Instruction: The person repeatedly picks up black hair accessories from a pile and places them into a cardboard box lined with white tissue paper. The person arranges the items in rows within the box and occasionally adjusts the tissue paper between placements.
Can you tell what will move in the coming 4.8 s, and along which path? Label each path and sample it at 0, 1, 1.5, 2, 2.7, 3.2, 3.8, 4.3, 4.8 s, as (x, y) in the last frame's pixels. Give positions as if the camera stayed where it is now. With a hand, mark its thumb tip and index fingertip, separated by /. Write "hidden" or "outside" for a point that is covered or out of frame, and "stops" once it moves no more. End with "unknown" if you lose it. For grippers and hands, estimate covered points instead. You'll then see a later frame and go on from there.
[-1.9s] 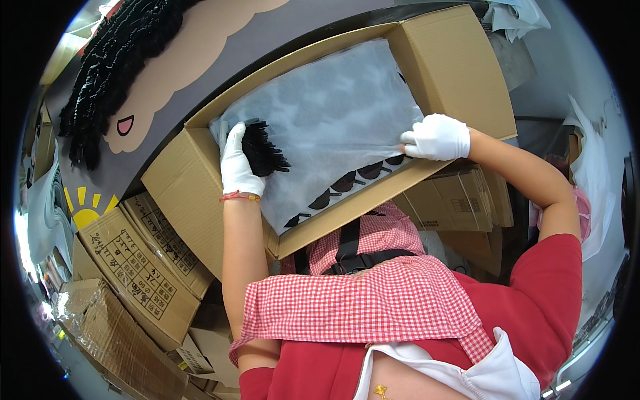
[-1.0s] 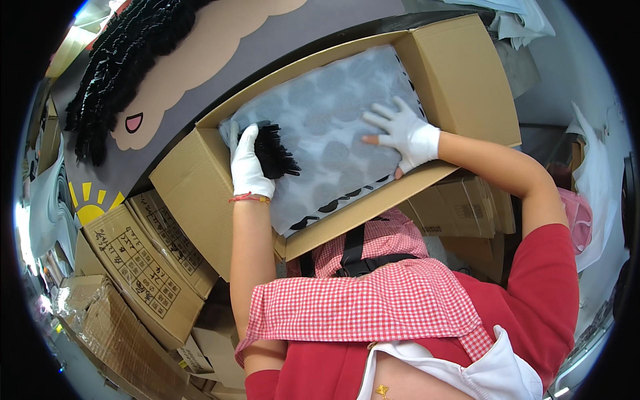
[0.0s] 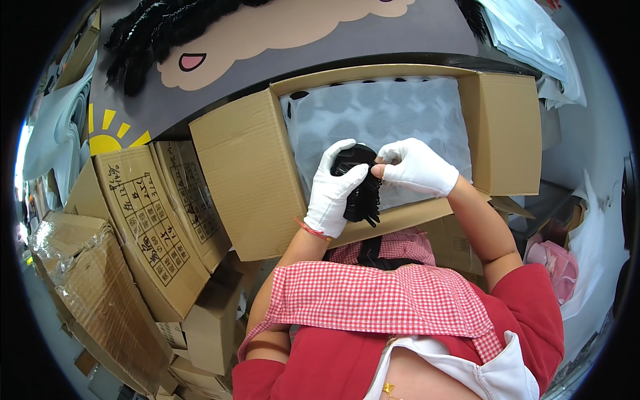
stack of black lenses: (358, 182) (347, 171) (372, 161) (381, 179) (346, 208) (373, 189) (387, 183) (372, 158) (363, 212)
left hand: (363, 167)/(352, 142) (321, 131)/(343, 128) (364, 130)/(375, 129) (390, 168)/(379, 137) (325, 167)/(350, 165) (371, 150)/(381, 150) (384, 145)/(384, 144) (363, 120)/(369, 122) (368, 196)/(355, 172)
right hand: (376, 173)/(376, 171) (411, 107)/(414, 100) (462, 101)/(465, 99) (396, 175)/(401, 169) (405, 139)/(411, 133) (460, 137)/(465, 123) (409, 121)/(406, 100) (412, 135)/(420, 119) (382, 202)/(382, 196)

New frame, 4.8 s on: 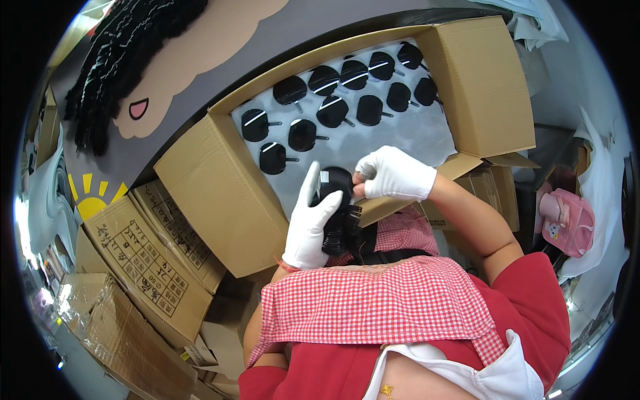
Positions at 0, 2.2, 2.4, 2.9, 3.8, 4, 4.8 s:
stack of black lenses: (338, 208) (293, 264) (304, 240) (392, 156) hidden hidden (380, 159)
left hand: (336, 192)/(323, 167) (256, 237)/(283, 215) (276, 212)/(295, 187) (402, 164)/(399, 143) (394, 182)/(402, 176) (395, 183)/(402, 178) (393, 172)/(391, 140)
right hand: (357, 194)/(358, 186) (415, 174)/(418, 167) (446, 158)/(448, 154) (414, 178)/(412, 163) outside outside outside

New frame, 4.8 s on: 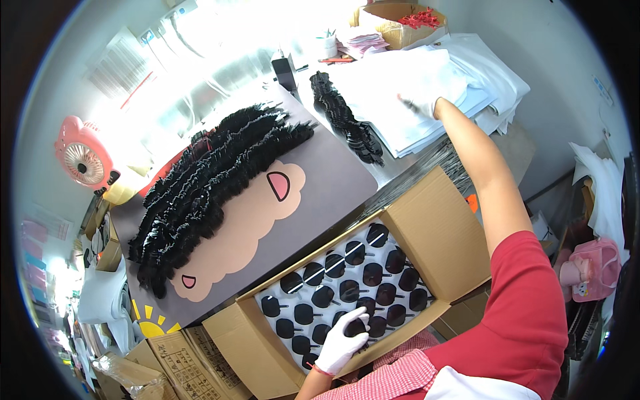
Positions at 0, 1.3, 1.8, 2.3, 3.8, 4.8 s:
stack of black lenses: (355, 326) (280, 360) (296, 322) (313, 330) (333, 318) (331, 347)
white tissue sheet: (400, 90) (335, 306) (337, 302) stops
left hand: (365, 334)/(364, 310) (292, 364)/(274, 333) (296, 315)/(277, 295) (308, 318)/(302, 303) (325, 305)/(319, 289) (322, 332)/(325, 321)
right hand: (401, 84)/(400, 89) (360, 299)/(352, 266) (354, 275)/(355, 244) (318, 335)/(325, 326) (344, 321)/(348, 309) (389, 269)/(394, 264)

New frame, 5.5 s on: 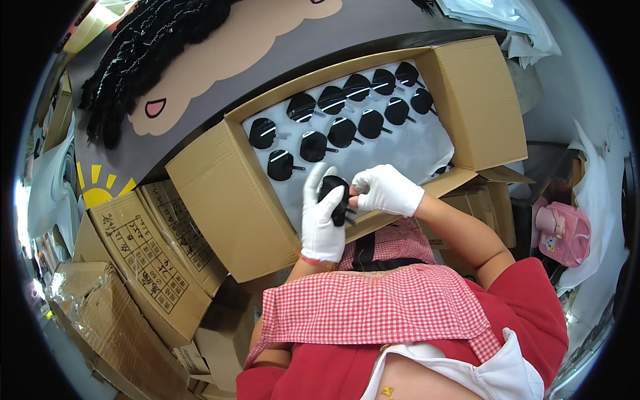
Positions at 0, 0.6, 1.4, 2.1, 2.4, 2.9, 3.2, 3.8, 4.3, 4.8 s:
stack of black lenses: (336, 198) (327, 225) (340, 215) hidden hidden hidden hidden hidden hidden hidden
second stack of black lenses: hidden hidden hidden hidden hidden hidden (165, 40) (123, 92) (124, 106) (146, 136)
left hand: (335, 189)/(323, 169) (322, 203)/(323, 194) (340, 206)/(340, 190) (313, 226)/(310, 219) (349, 214)/(350, 209) (381, 196)/(379, 197) (374, 177)/(377, 165) (159, 105)/(127, 112) (149, 108)/(124, 107) (158, 118)/(132, 125)
right hand: (349, 202)/(354, 195) (408, 154)/(412, 150) (351, 223)/(357, 219) (410, 180)/(414, 176) (445, 159)/(445, 159) (407, 114)/(406, 111) (243, 1)/outside (141, 69)/(127, 68) (124, 99)/(124, 86) (152, 100)/(163, 92)

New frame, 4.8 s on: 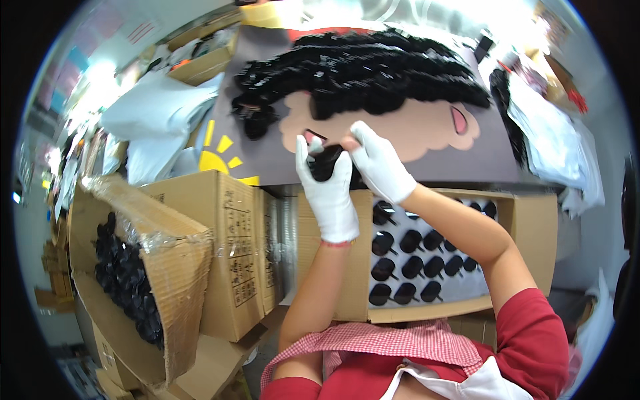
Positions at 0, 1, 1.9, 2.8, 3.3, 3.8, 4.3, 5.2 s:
second stack of black lenses: (326, 162) (428, 287) (439, 297) (399, 298) (396, 258) (419, 263) (397, 276) (400, 254)
white tissue sheet: hidden hidden (538, 124) (431, 250) stops
left hand: (342, 157)/(303, 139) (443, 279)/(443, 259) (459, 300)/(455, 287) (400, 295)/(415, 266) (403, 237)/(383, 215) (426, 244)/(417, 226) (405, 254)/(388, 232) (401, 231)/(389, 220)
right hand: (342, 138)/(348, 138) (490, 288)/(492, 289) (521, 138)/(523, 132) (426, 297)/(426, 282) (446, 244)/(452, 216) (427, 264)/(431, 257) (401, 227)/(405, 223) (455, 237)/(462, 224)

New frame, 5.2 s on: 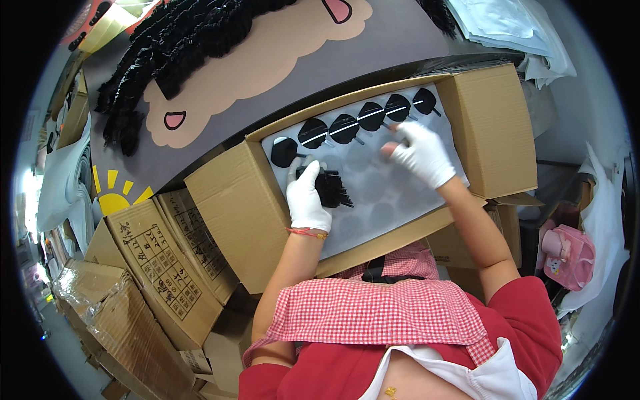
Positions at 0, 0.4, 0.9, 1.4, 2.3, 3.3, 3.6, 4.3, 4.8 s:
second stack of black lenses: (329, 188) (341, 217) (342, 235) (359, 219) (341, 254) (374, 232) (311, 266) (355, 238) (386, 215)
left hand: (317, 163)/(304, 153) (336, 194)/(328, 177) (329, 209)/(331, 198) (354, 196)/(347, 176) (334, 229)/(338, 224) (373, 207)/(371, 195) (298, 236)/(289, 215) (355, 221)/(360, 203) (398, 207)/(402, 201)
right hand: (390, 146)/(396, 127) (349, 211)/(355, 204) (357, 171)/(361, 164) (443, 140)/(447, 136) (341, 221)/(346, 213) (387, 240)/(391, 230) (360, 247)/(365, 236) (457, 195)/(461, 193) (416, 196)/(412, 187)

